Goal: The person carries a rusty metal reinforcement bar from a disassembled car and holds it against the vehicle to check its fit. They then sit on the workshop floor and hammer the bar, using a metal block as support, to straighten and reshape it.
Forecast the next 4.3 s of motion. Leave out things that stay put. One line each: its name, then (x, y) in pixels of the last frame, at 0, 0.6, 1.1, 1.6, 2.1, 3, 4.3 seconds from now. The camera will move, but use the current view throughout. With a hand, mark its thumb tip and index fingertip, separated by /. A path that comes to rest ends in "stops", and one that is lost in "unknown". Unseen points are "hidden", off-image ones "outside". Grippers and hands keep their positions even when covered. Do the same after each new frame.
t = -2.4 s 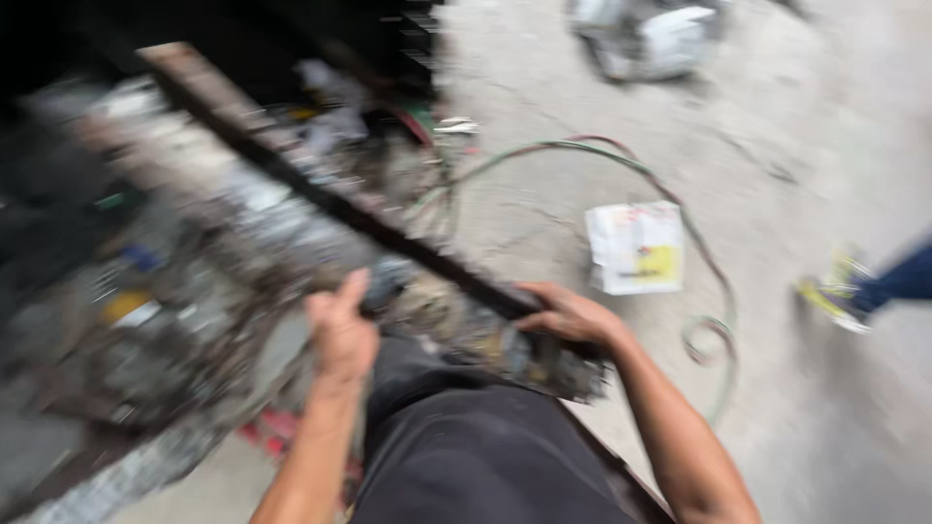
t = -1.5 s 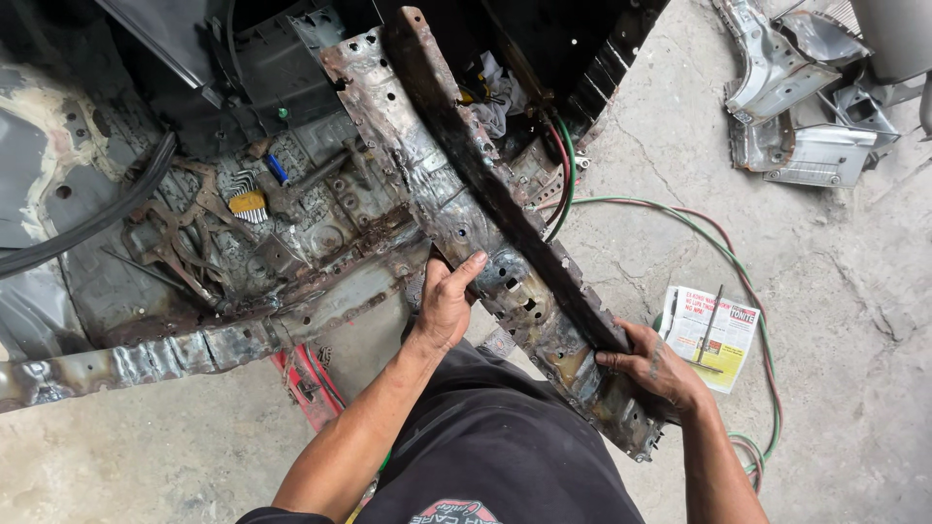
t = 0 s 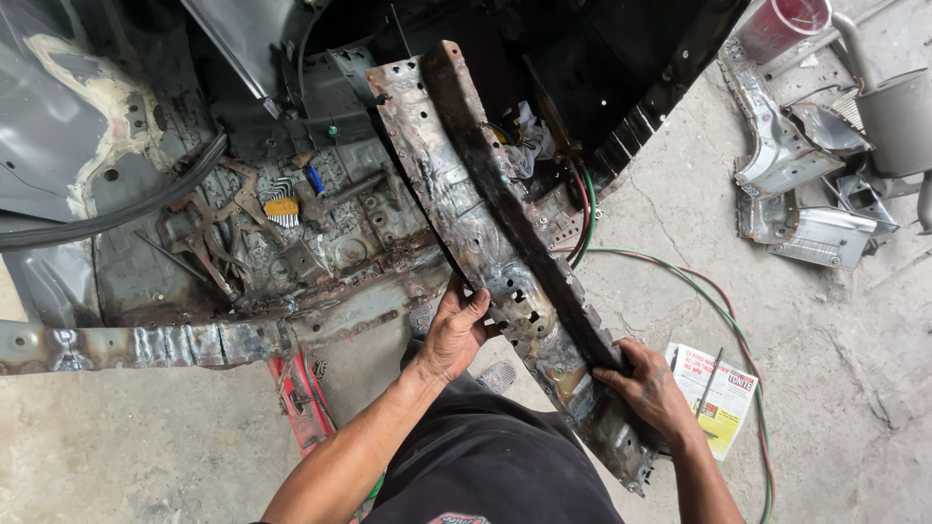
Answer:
rusty metal reinforcement bar: (510, 269) (487, 255) (489, 226) (523, 199) (526, 213) (489, 202) (465, 123)
black plastic pillar trim: (457, 274) (423, 233) (389, 197) (393, 190) (371, 173) (285, 187) (266, 178)
left hand: (483, 291)/(482, 263) (435, 250)/(453, 242) (401, 231)/(415, 226) (390, 221)/(398, 233) (368, 203)/(380, 205) (287, 193)/(316, 183) (410, 92)/(419, 70)
right hand: (595, 371)/(609, 367) (571, 342)/(592, 351) (565, 315)/(580, 325) (596, 305)/(616, 314) (595, 323)/(611, 329) (547, 312)/(565, 319) (574, 305)/(583, 273)

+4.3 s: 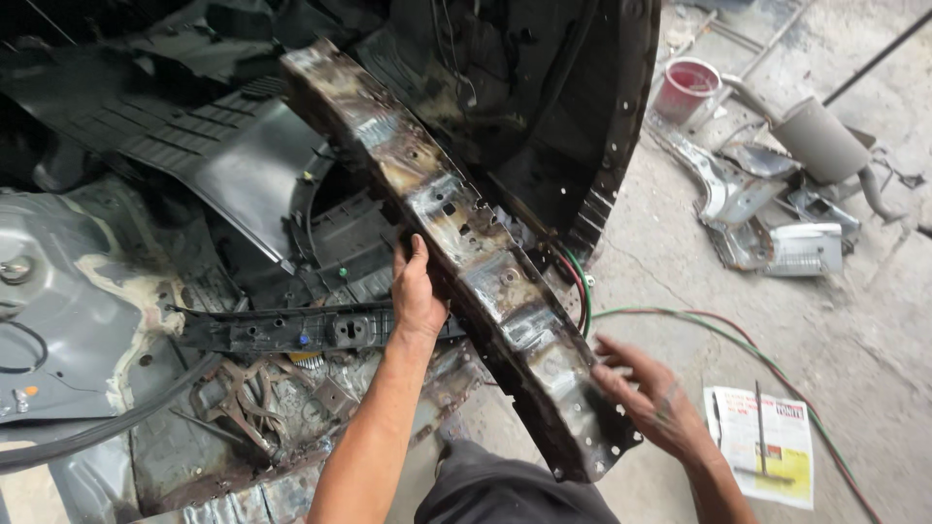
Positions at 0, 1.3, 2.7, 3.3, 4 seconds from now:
rusty metal reinforcement bar: (463, 247) (491, 288) (474, 241) (456, 203) (452, 283)
left hand: (415, 236)/(418, 218) (440, 235)/(466, 239) (431, 222)/(436, 206) (424, 227)/(430, 205) (418, 300)/(427, 302)
right hand: (598, 373)/(596, 343) (581, 391)/(514, 389) (594, 413)/(571, 394) (542, 411)/(525, 396) (540, 381)/(528, 370)

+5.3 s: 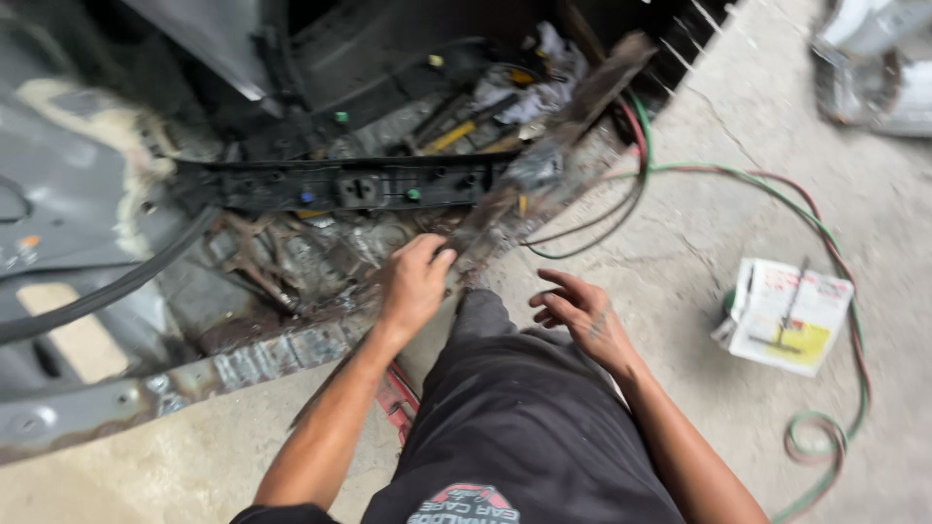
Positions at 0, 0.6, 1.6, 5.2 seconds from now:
rusty metal reinforcement bar: (502, 204) (549, 59) (571, 94) outside
left hand: (451, 249)/(445, 239) (574, 170)/(564, 157) (356, 193)/(350, 185) (700, 288)/(706, 291)
right hand: (548, 295)/(539, 270) (561, 261)/(609, 195) (635, 250)/(650, 219) outside

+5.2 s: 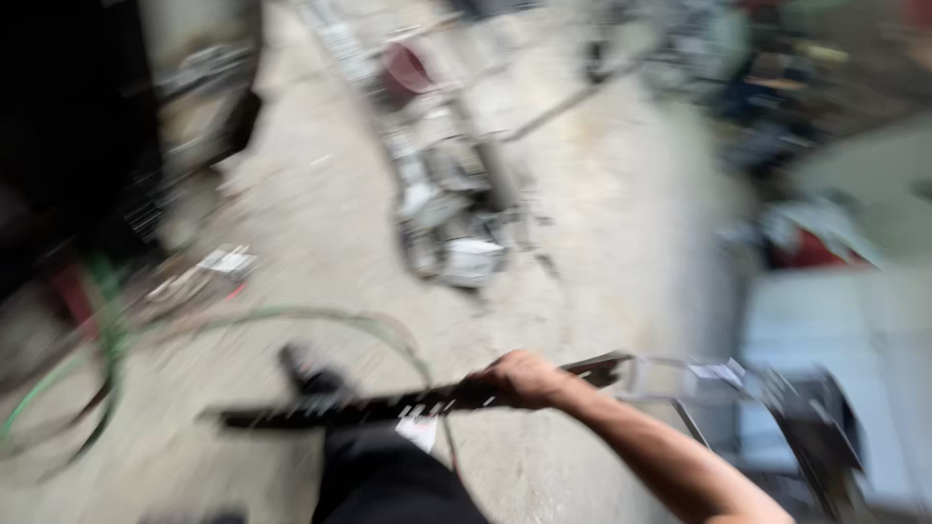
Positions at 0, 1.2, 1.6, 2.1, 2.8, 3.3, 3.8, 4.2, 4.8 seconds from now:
rusty metal reinforcement bar: (430, 397) (207, 493) (187, 500) (165, 514) stops
hammer with yellow and black handle: hidden outside outside outside outside (218, 507) (317, 477) (331, 400) (358, 376)
metal block: hidden outside outside outside outside (240, 504) (287, 449) (319, 412) (343, 375)
T-handle socket wrench: hidden (346, 477) (346, 477) (390, 453) (185, 406) (182, 412) (179, 418) stops
left hand: outside outside outside outside outside (257, 507)/(228, 509) (332, 497)/(319, 502) outside (387, 406)/(389, 398)
right hand: (490, 393)/(468, 381) (244, 457)/(211, 460) (268, 448)/(248, 451) (409, 478)/(409, 476) (177, 405)/(183, 398) (234, 501)/outside (317, 459)/(306, 440) (330, 421)/(328, 410) (349, 385)/(354, 384)

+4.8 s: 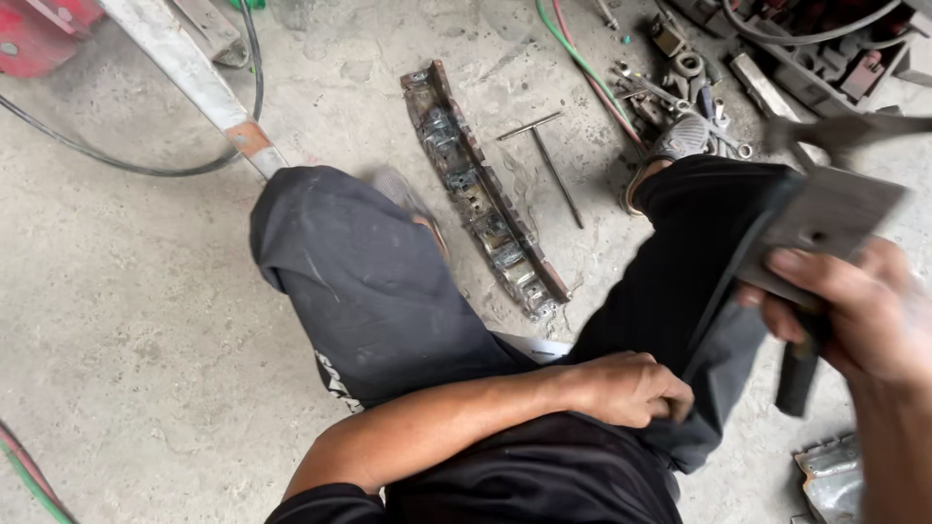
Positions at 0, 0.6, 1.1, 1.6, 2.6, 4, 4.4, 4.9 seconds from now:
rusty metal reinforcement bar: (473, 196) (469, 181) (453, 183) (656, 78) (444, 105) (443, 181) (443, 179) (452, 174)
hammer with yellow and black handle: (818, 277) (781, 228) (799, 259) (769, 222) (761, 258) (782, 472) (786, 508) (777, 428)
metal block: (823, 236) (794, 180) (806, 228) (776, 206) (755, 250) (767, 411) (772, 432) (766, 375)
left hand: (665, 414)/(682, 417) (510, 220)/(517, 212) (484, 205)/(486, 204) (553, 106)/(545, 97) (461, 152)/(459, 145) (436, 174)/(427, 178) (451, 204)/(434, 212) (485, 236)/(479, 242)
right hand: (794, 260)/(773, 288) (782, 195)/(757, 234) (792, 238)/(769, 260) (754, 218)/(733, 221) (718, 256)/(716, 262) (749, 427)/(737, 451) (761, 456)/(730, 469) (748, 384)/(735, 408)

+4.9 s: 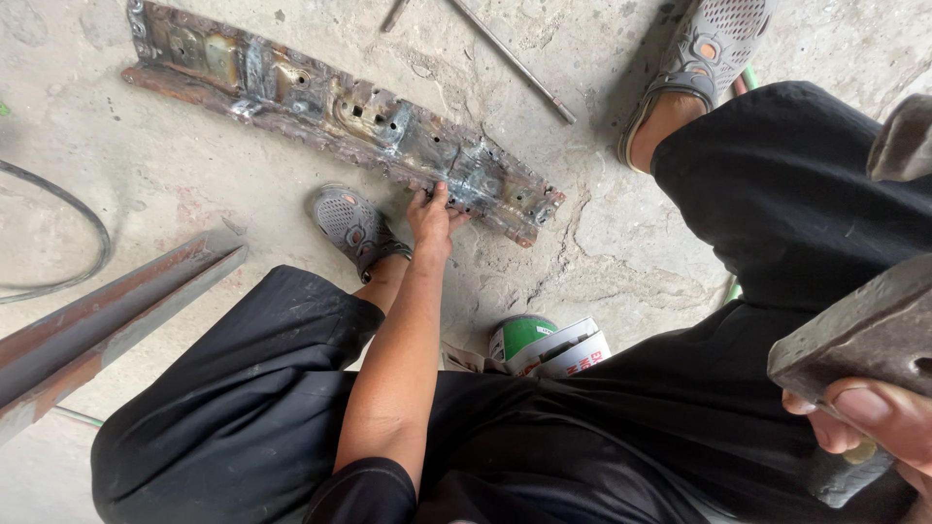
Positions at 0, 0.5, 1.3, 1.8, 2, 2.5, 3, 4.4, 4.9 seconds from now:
rusty metal reinforcement bar: (349, 119) (323, 110) (313, 111) (307, 143) (307, 143) (307, 143) (307, 143) (294, 141) (321, 89)
hammer with yellow and black handle: (866, 444) (869, 424) (868, 387) (631, 307) (597, 349) (545, 259) (514, 248) (485, 219) (469, 213)
metal block: (866, 349) (879, 318) (887, 257) (573, 304) (457, 287) (471, 261) (489, 219) (413, 210) (421, 173)
left hand: (442, 170)/(440, 171) (419, 164)/(418, 161) (461, 198)/(464, 200) (563, 357)/(575, 257) (406, 274)/(455, 236) (415, 227)/(450, 227) (466, 210)/(488, 211) (377, 193)/(398, 182) (380, 167)/(396, 162)
right hand: (833, 386)/(811, 386) (830, 368)/(818, 383) (830, 302)/(803, 327) (592, 343)/(606, 305) (559, 350)/(561, 320) (527, 264)/(521, 247) (506, 240)/(508, 230) (473, 228)/(474, 199) (488, 196)/(485, 179)

